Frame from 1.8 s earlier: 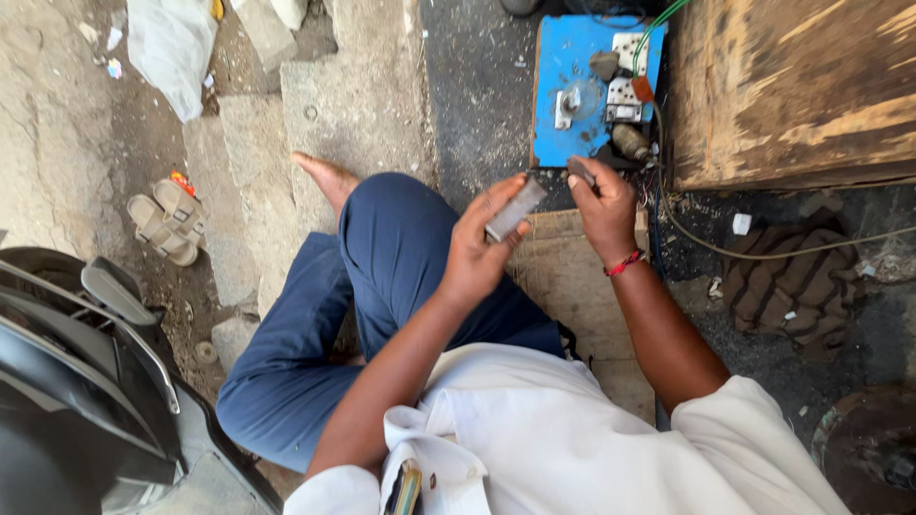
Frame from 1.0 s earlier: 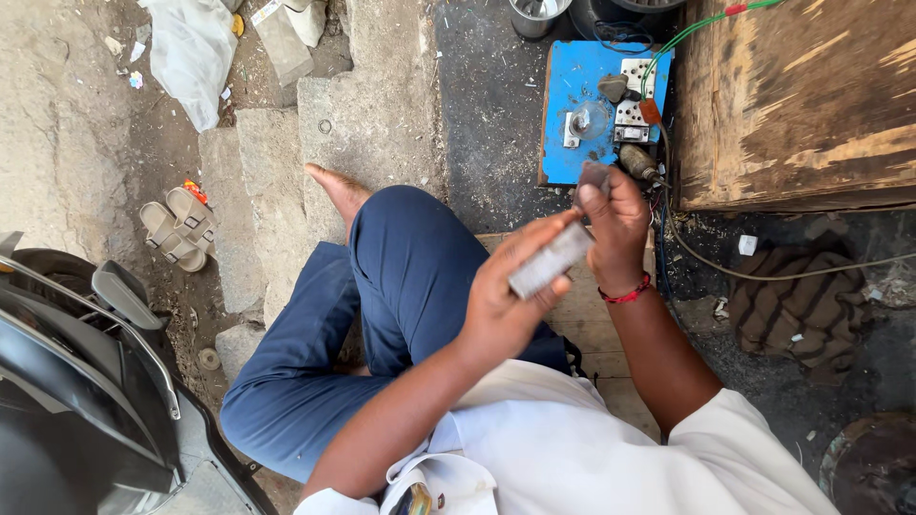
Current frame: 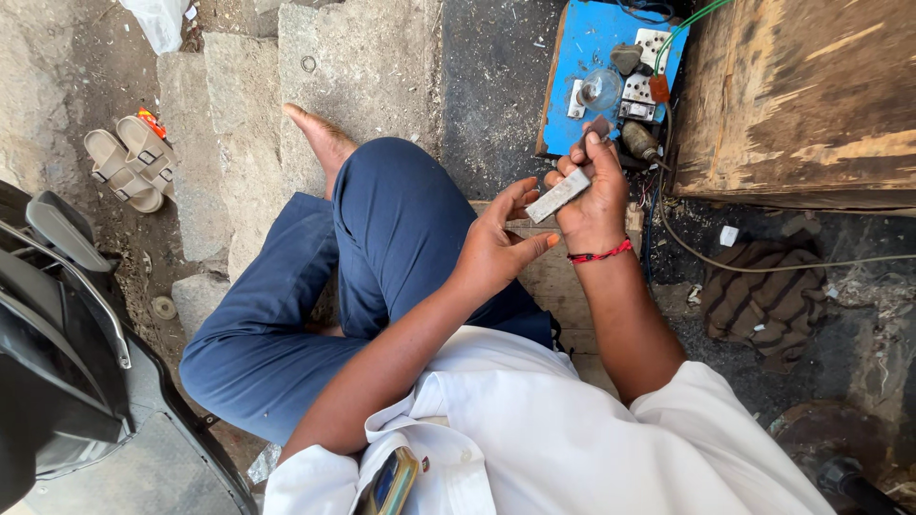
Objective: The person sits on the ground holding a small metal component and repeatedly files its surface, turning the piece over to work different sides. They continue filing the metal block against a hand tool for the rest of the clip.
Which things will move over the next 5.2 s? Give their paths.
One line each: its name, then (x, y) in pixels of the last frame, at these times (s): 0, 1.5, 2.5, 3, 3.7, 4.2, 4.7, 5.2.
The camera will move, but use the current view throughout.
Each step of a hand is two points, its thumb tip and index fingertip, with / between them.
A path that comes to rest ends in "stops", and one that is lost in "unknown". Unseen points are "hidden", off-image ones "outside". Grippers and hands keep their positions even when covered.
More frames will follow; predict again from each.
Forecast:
grey rectangular block: (558, 195) (530, 194) (527, 190) (523, 191) (524, 192) (519, 199) (518, 193) (519, 189)
small flat dark metal blade: (595, 132) (543, 188) hidden hidden (503, 218) stops
left hand: (555, 241)/(531, 182) (540, 203)/(531, 183) (526, 209)/(524, 176) stops
right hand: (595, 133)/(587, 128) (552, 190)/(540, 175) (539, 211)/(523, 192) (541, 203)/(527, 180) (527, 220)/(513, 199) (542, 204)/(529, 183) (536, 202)/(525, 182) (526, 218)/(511, 199)

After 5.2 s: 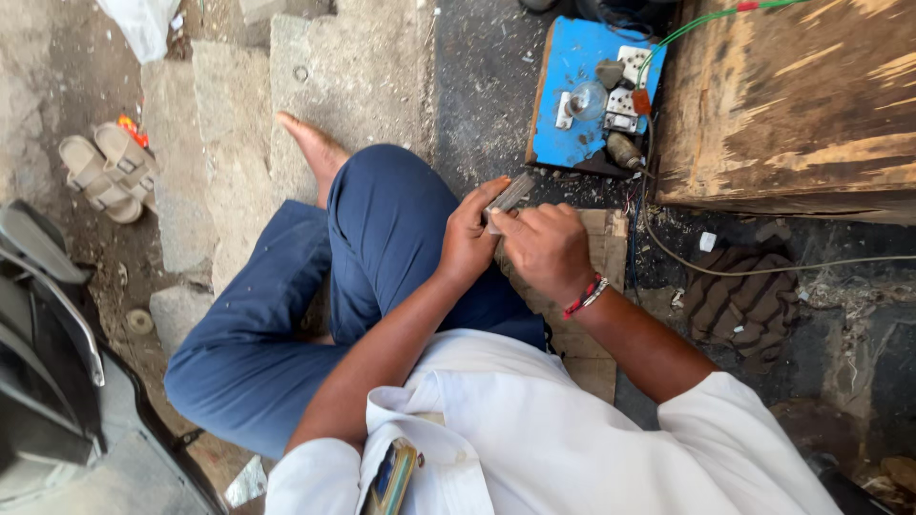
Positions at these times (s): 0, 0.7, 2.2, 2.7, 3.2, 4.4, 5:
grey rectangular block: (510, 196) (510, 200) (516, 206) (536, 200) (520, 198) (510, 199) (505, 201)
small flat dark metal blade: (492, 225) hidden (528, 155) (568, 138) (564, 149) (497, 220) (511, 207)
left hand: (513, 212)/(507, 181) (514, 214)/(506, 182) (526, 224)/(522, 197) (534, 234)/(525, 192) (524, 213)/(520, 188) (506, 221)/(507, 187) (507, 219)/(505, 184)
right hand: (517, 223)/(503, 204) (529, 204)/(518, 187) (524, 165)/(521, 147) (563, 143)/(562, 132) (557, 155)/(552, 140) (518, 220)/(505, 199) (527, 207)/(516, 190)

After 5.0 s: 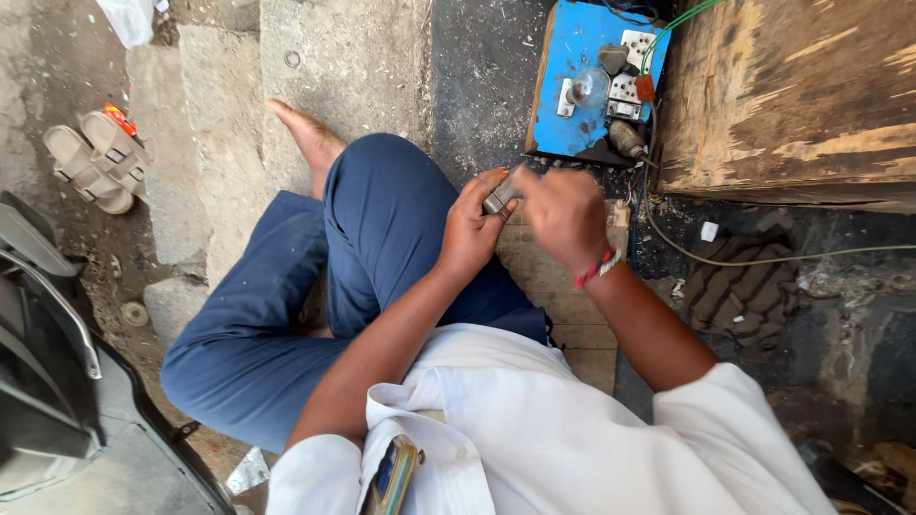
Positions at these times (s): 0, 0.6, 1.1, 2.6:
small flat dark metal blade: (511, 198) (525, 185) (525, 184) (523, 177)
right hand: (528, 198)/(516, 180) (531, 189)/(521, 169) (532, 193)/(523, 175) (531, 178)/(524, 160)

